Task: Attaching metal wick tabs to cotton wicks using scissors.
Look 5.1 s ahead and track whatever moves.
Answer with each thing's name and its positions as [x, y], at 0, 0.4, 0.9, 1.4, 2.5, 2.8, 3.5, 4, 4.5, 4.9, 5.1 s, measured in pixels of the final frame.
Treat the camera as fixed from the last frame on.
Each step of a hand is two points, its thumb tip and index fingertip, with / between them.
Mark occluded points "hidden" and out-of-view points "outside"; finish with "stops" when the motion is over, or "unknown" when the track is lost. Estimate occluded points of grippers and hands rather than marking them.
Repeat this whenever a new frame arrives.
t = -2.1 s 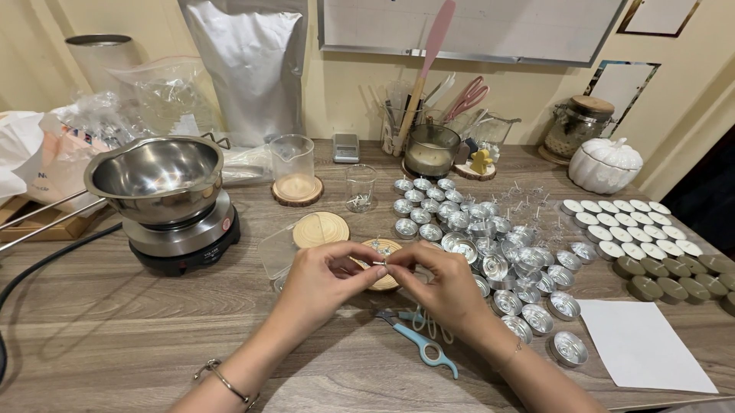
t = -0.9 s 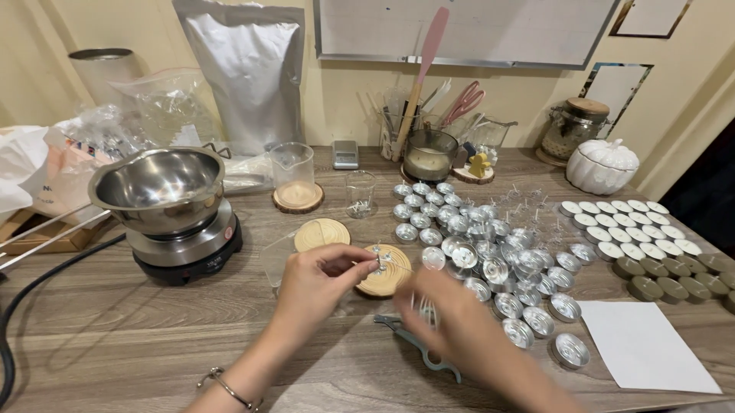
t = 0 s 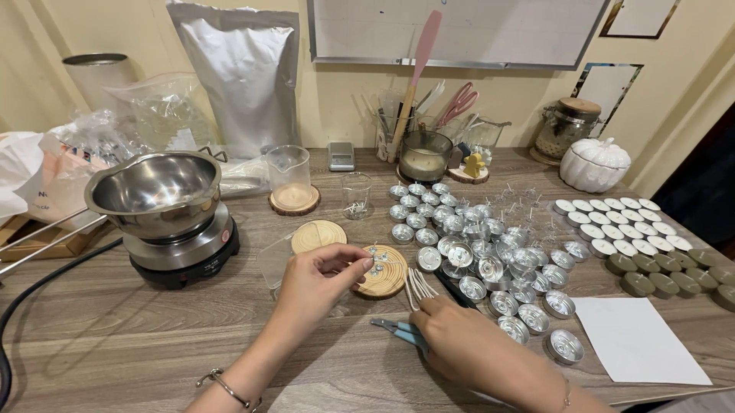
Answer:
light blue scissors: [411, 336] [403, 312] [384, 297] [384, 303] [387, 352] [384, 350] [382, 341] stops
long white cotton wick: [418, 289] [412, 284] [409, 280] [407, 282] [406, 289] [406, 289] [354, 289] [355, 292] [378, 303] [398, 313] [398, 303]
left hand: [366, 264]/[369, 259] [362, 257]/[365, 253] [363, 261]/[365, 254] [360, 264]/[363, 260] [348, 267]/[344, 260] [350, 272]/[346, 265] [301, 269]/[303, 272] [317, 291]/[309, 285] [312, 286]/[307, 285] [327, 270]/[324, 269] [343, 247]/[347, 247]
right hand: [432, 345]/[423, 329] [408, 328]/[398, 298] [388, 310]/[368, 302] [389, 315]/[365, 302] [397, 372]/[398, 343] [390, 366]/[395, 341] [367, 292]/[368, 281] [364, 293]/[367, 283] [373, 282]/[375, 271] [379, 274]/[379, 267] [385, 262]/[385, 253]

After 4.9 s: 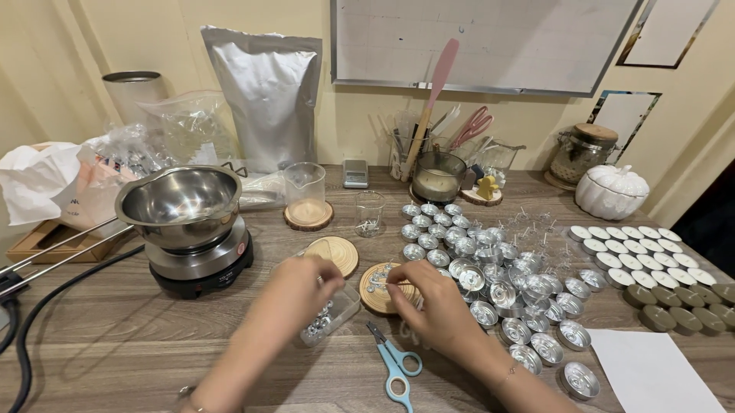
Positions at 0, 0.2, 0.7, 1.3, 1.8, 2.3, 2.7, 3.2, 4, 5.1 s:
light blue scissors: [393, 360] [393, 360] [393, 360] [393, 360] [393, 360] [393, 360] [393, 360] [393, 360] [394, 350] [421, 368]
long white cotton wick: [409, 332] [409, 322] [424, 316] [421, 322] [423, 318] [405, 316] [411, 329] [408, 326] [415, 315] [402, 318]
small metal wick tab: hidden [366, 264] [394, 260] [394, 265] [392, 268] [394, 266] [394, 266] [389, 268] [388, 259] [385, 255]
left hand: [340, 285]/[337, 284] [357, 263]/[361, 263] [388, 260]/[399, 262] [386, 265]/[393, 260] [390, 271]/[393, 262] [387, 270]/[390, 259] [387, 270]/[390, 261] [382, 269]/[386, 263] [382, 265]/[386, 259] [380, 260]/[384, 255]
right hand: [391, 292]/[391, 285] [398, 280]/[398, 271] [409, 266]/[413, 259] [405, 267]/[408, 262] [401, 270]/[399, 264] [400, 271]/[401, 260] [397, 272]/[397, 266] [404, 276]/[412, 260] [424, 380]/[411, 345] [448, 382]/[428, 355]

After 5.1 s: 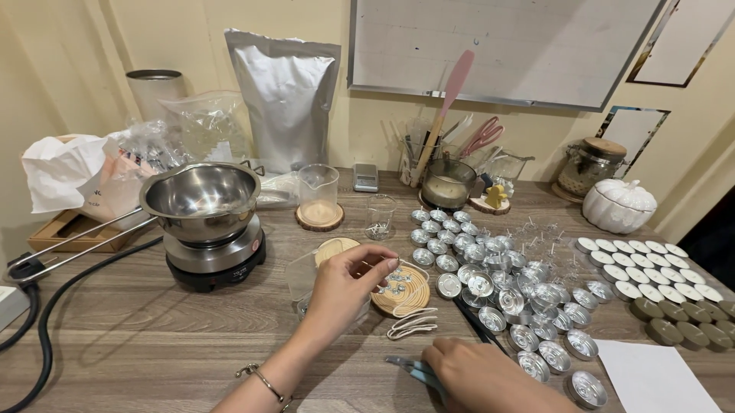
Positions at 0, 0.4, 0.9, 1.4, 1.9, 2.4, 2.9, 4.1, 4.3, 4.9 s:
light blue scissors: [427, 374] [424, 332] [409, 306] [409, 312] [425, 344] [405, 372] [401, 371] [399, 361] stops
long white cotton wick: [412, 322] [405, 325] [394, 325] [397, 323] [410, 318] [410, 318] [410, 318] [409, 321] [413, 314] [415, 323]
small metal wick tab: hidden hidden hidden hidden hidden hidden hidden hidden [377, 266] [397, 279]
left hand: [393, 264]/[396, 259] [393, 263]/[395, 256] [393, 265]/[396, 261] [391, 269]/[393, 264] [382, 256]/[383, 249] [375, 287]/[373, 279] [373, 293]/[383, 274] [330, 294]/[327, 295] [370, 275]/[365, 271] [392, 280]/[396, 280]
right hand: [453, 389]/[434, 361] [429, 359]/[414, 323] [411, 317]/[394, 305] [411, 322]/[390, 308] [428, 367]/[418, 318] [422, 397]/[421, 363] [416, 390]/[414, 365] [400, 276]/[402, 273] [417, 274]/[422, 275] [406, 288]/[412, 283]

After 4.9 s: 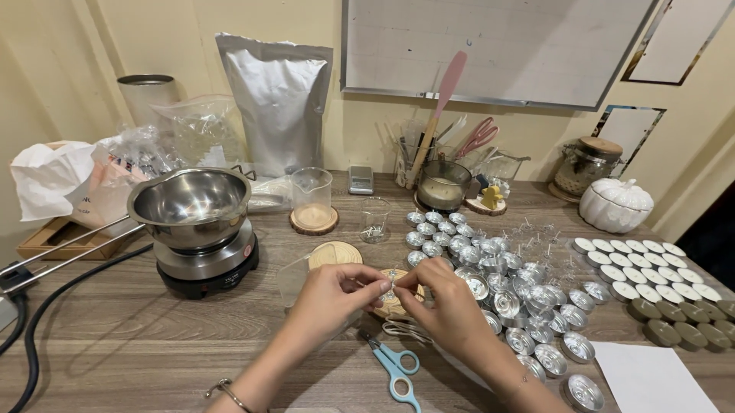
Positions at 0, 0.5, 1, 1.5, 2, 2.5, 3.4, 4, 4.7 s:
light blue scissors: [393, 366] [393, 366] [393, 366] [393, 366] [393, 366] [393, 366] [393, 366] [398, 365] [407, 328]
long white cotton wick: [407, 329] [403, 330] [407, 330] [402, 324] [404, 329] [411, 334] [427, 335] [428, 319] [395, 344]
right hand: [398, 293]/[404, 288] [398, 297]/[404, 289] [397, 297]/[397, 288] [400, 288]/[401, 284] [400, 289]/[400, 284] [398, 289]/[397, 285] [408, 343]/[412, 330] [424, 378]/[410, 356] [414, 346]/[393, 337]

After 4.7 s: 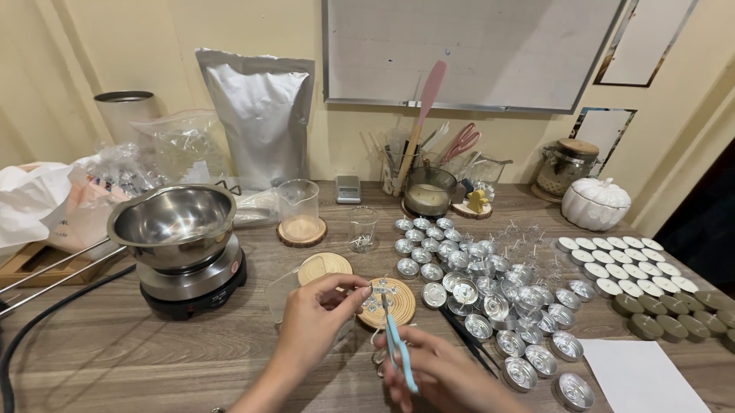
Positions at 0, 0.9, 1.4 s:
right hand: [401, 354]/[381, 346] [396, 346]/[367, 332] [389, 342]/[363, 324]

